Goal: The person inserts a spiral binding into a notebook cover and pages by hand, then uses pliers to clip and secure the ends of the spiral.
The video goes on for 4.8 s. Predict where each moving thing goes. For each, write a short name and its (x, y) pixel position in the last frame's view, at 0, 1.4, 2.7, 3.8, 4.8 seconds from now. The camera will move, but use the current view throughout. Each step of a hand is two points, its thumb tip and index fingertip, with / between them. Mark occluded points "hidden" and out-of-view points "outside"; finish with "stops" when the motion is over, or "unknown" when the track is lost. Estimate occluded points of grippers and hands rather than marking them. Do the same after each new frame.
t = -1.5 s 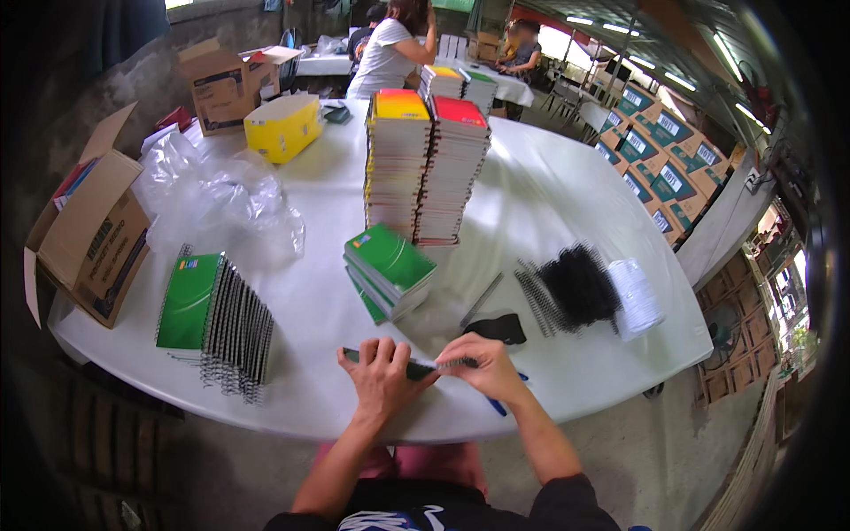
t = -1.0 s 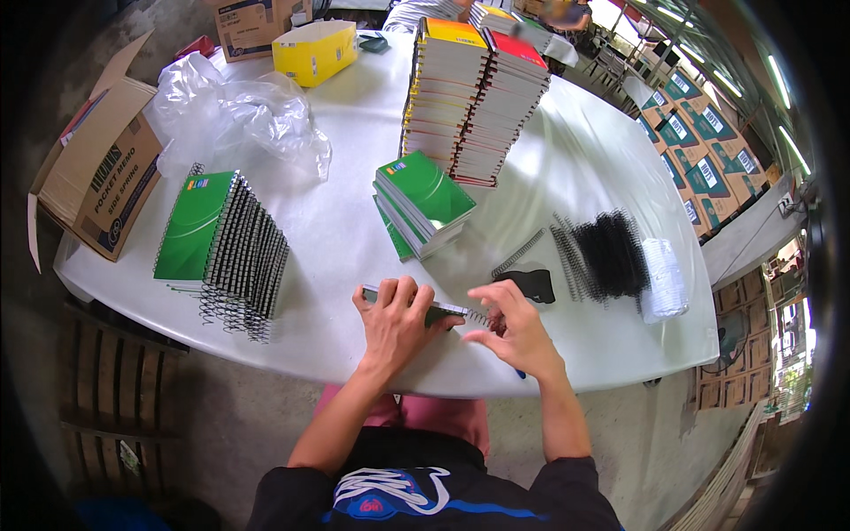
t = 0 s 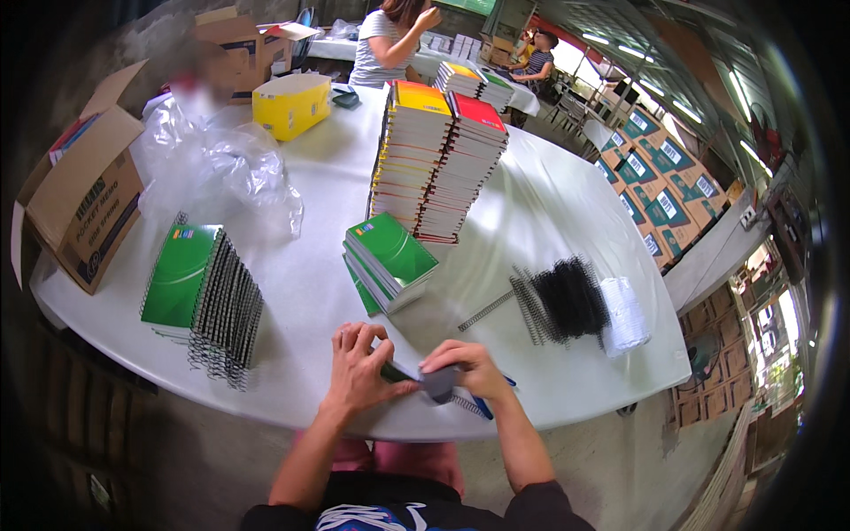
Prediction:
green notebook: (390, 370) (381, 363) (400, 335) (394, 342) (401, 328)
black spiral coil: (457, 400) (405, 371) (415, 321) (411, 335) (412, 316)
black rubber pad: (441, 381) (398, 332) (546, 337) stops
blue-handled pliers: (489, 396) (489, 396) (481, 371) (450, 375) (460, 384)
left hand: (420, 386)/(385, 357) (393, 379)/(345, 315) (388, 334)/(380, 315) (404, 342)/(379, 343) (374, 332)/(362, 312)
right hand: (437, 378)/(429, 371) (394, 344)/(386, 331) (478, 387)/(488, 361) (435, 389)/(438, 354) (439, 399)/(442, 369)

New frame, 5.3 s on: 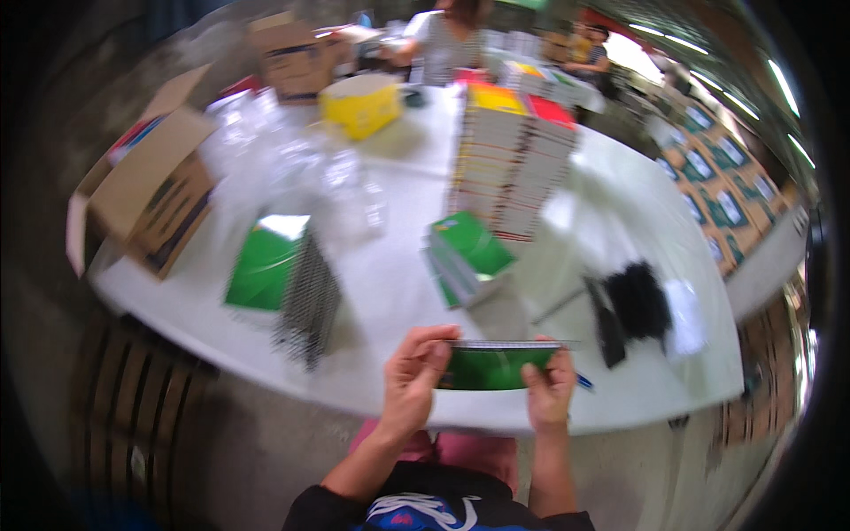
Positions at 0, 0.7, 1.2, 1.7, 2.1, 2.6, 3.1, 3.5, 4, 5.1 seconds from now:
green notebook: (494, 368) (263, 261) (270, 261) stops
green notebook: (473, 243) (473, 243) (473, 243) (476, 241) (487, 248) (470, 358) (465, 359) (463, 353) (463, 354) (464, 368)
black spiral coil: (507, 344) (238, 249) stops
black spiral coil: (559, 305) (559, 305) (559, 305) (559, 305) (559, 305) (560, 311) (575, 313) (530, 363) (527, 374) (529, 400)
black rubber pad: (610, 336) (610, 336) (610, 336) (610, 336) (610, 336) (610, 336) (610, 336) (610, 336) (610, 336) (564, 365)
left hand: (441, 346)/(449, 330) (230, 295)/(225, 271) (220, 287)/(235, 263) (213, 407)/(190, 362) (451, 358)/(436, 326) (504, 382)/(494, 347) (504, 372)/(482, 358) (503, 368)/(482, 352) (504, 368)/(482, 354) (492, 384)/(467, 357)
right hand: (521, 369)/(536, 339) (267, 217)/(285, 204) (294, 199)/(289, 209) (489, 251)/(505, 240) (500, 265)/(517, 245) (575, 299)/(592, 290) (600, 278)/(602, 257) (523, 369)/(518, 354) (521, 381)/(516, 362) (552, 371)/(555, 354)

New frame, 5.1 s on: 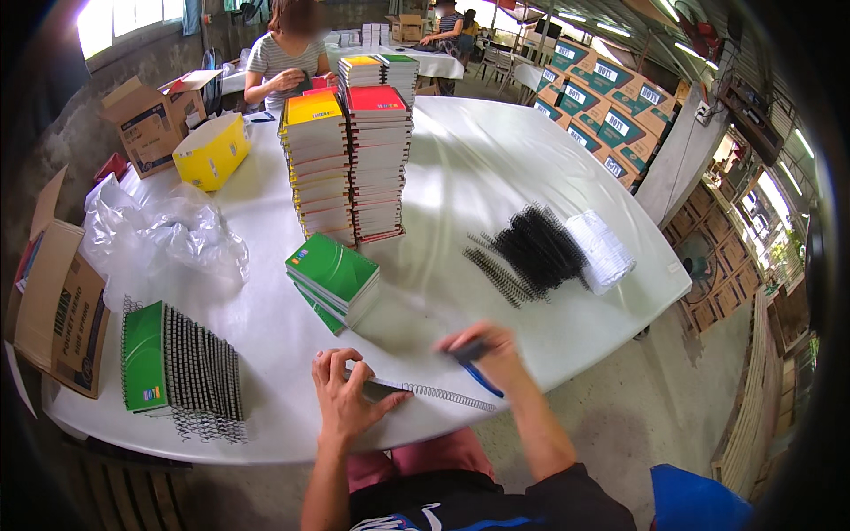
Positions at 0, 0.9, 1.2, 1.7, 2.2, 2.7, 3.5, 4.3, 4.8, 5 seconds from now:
green notebook: (372, 386) (375, 379) (373, 375) (370, 370) (371, 370) (375, 371) (370, 361) (369, 383) stops
black spiral coil: (448, 396) (448, 397) (441, 388) (424, 366) (416, 365) (411, 365) (397, 365) (424, 382) (437, 392) (436, 392)
black rubber pad: (467, 350) (436, 379) (405, 357) (422, 322) (408, 341) (408, 341) (408, 341) (416, 336) (418, 367) (406, 369)
left hand: (404, 393)/(367, 377) (405, 389)/(369, 375) (407, 387)/(370, 373) (405, 375)/(389, 357) (393, 377)/(389, 365) (393, 376)/(393, 367) (384, 370)/(375, 358) (397, 390)/(367, 376) stops
right hand: (462, 358)/(455, 342) (426, 368)/(411, 361) (421, 362)/(407, 356) (438, 333)/(428, 310) (408, 369)/(413, 355) (412, 373)/(408, 361) (396, 372)/(400, 362) (438, 347)/(424, 333) (408, 363)/(395, 360) (407, 366)/(391, 362)

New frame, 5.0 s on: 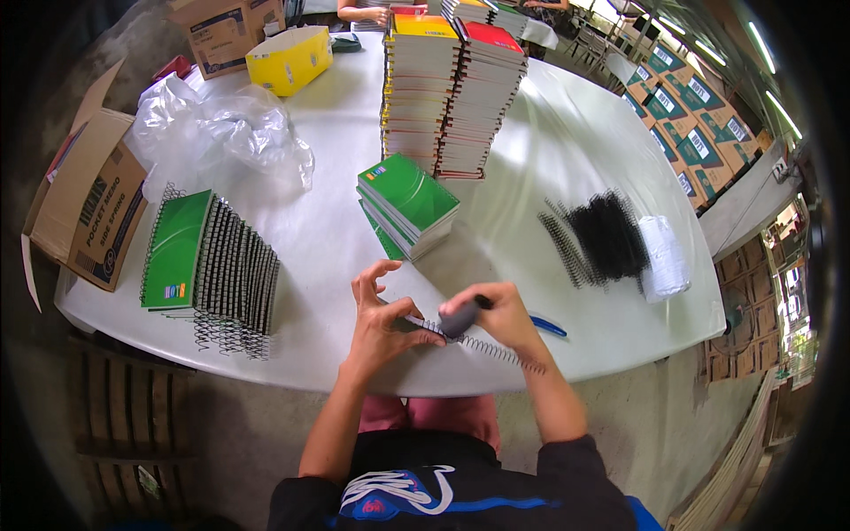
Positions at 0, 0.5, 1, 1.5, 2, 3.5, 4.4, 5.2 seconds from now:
green notebook: (413, 325) (409, 315) (420, 321) (436, 322) (414, 295) (55, 325) (173, 247) (173, 247)
green notebook: (409, 191) (409, 191) (409, 191) (409, 191) (409, 191) hidden (410, 187) (435, 310)
black spiral coil: (486, 349) (471, 348) (464, 341) (452, 314) (432, 286) (71, 271) (151, 240) (151, 240)
black rubber pad: (462, 316) (439, 331) (425, 305) (474, 247) stops
blue-handled pliers: (542, 325) (542, 325) (542, 325) (542, 325) (484, 353) hidden (549, 330) (549, 330)
left hand: (439, 339)/(417, 318) (440, 330)/(395, 292) (444, 336)/(395, 285) (420, 303)/(391, 286) (421, 303)/(368, 261) unknown
right hand: (460, 313)/(446, 306) (451, 302)/(440, 291) (439, 300)/(426, 290) (500, 281)/(512, 244) (474, 356)/(485, 318) (109, 281)/(28, 185) (402, 168)/(422, 154) (513, 276)/(519, 238)

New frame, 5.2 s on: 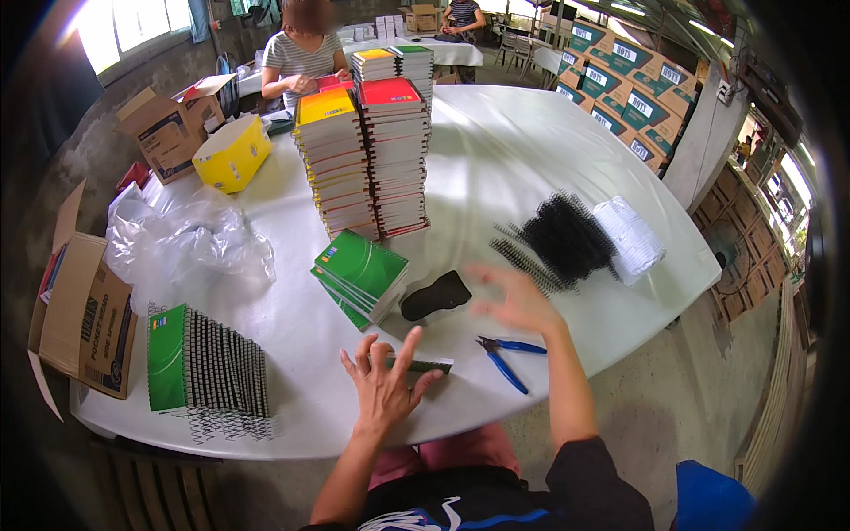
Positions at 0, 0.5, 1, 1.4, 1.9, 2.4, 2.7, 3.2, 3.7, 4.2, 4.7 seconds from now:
green notebook: (409, 365) (417, 362) (385, 370) (384, 371) (386, 367) (382, 369) (380, 374) (387, 372) (387, 376) (396, 383) (396, 375)
black spiral coil: hidden (531, 243) (454, 346) (456, 355) (449, 360) (472, 356) (465, 374) (478, 370) (458, 381) (442, 387) (426, 377)
black rubber pad: (436, 296) (436, 296) (436, 296) (436, 296) (436, 296) (437, 294) (452, 306) (448, 356) (426, 375) (399, 384) (382, 362)
left hand: (440, 375)/(416, 337) (451, 363)/(422, 359) (434, 366)/(406, 364) (433, 369)/(405, 364) (430, 368)/(402, 359) (428, 371)/(397, 362) (426, 377)/(393, 364) (430, 380)/(395, 365) (410, 376)/(377, 362) (417, 383)/(364, 358) (417, 381)/(357, 350)
right hand: (482, 312)/(479, 275) (537, 239)/(531, 225) (450, 352)/(440, 341) (443, 365)/(436, 352) (437, 360)/(432, 349) (460, 306)/(441, 290) (458, 316)/(439, 308) (449, 349)/(431, 341) (433, 359)/(415, 350) (422, 366)/(402, 358) (406, 356)/(387, 348)

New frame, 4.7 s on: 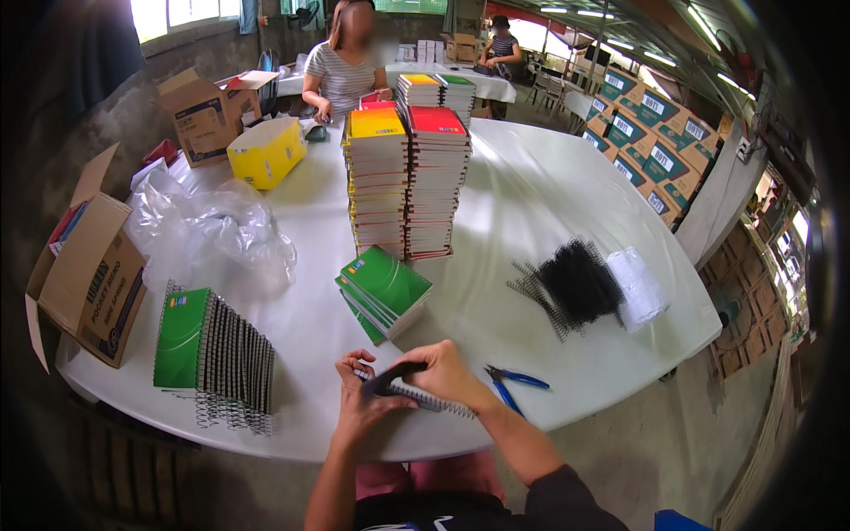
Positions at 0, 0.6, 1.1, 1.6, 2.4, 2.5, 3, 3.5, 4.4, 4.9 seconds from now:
green notebook: (398, 393) (406, 380) (393, 373) (402, 380) (391, 383) (399, 368) (399, 364) (316, 417) (156, 351) (163, 339)
green notebook: (388, 280) (388, 280) (388, 280) (388, 280) (388, 280) (388, 280) (388, 280) (388, 280) (388, 280) (402, 263)
black spiral coil: (425, 398) (422, 369) (403, 366) (410, 365) (408, 372) (410, 364) (411, 357) (315, 406) (133, 342) (142, 331)
black rubber pad: (388, 378) (490, 339) stops
blue-handled pliers: (509, 382) (499, 384) (448, 412) (429, 400) (432, 402) (433, 401) (427, 421) (469, 383) (450, 388) (450, 388)
left hand: (416, 401)/(360, 365) (386, 379)/(375, 373) (407, 378)/(395, 368) (388, 373)/(380, 361) (416, 379)/(398, 376) (414, 379)/(397, 377) (406, 383)/(396, 376) (281, 414)/(248, 386) (159, 367)/(157, 353) (294, 456)/(255, 431)
right hand: (409, 376)/(392, 366) (497, 396)/(507, 364) (456, 421)/(458, 389) (433, 416)/(434, 384) (438, 417)/(439, 386) (439, 417)/(440, 386) (447, 409)/(424, 405) (445, 405)/(452, 367) (201, 278)/(200, 274) (408, 269)/(427, 246)

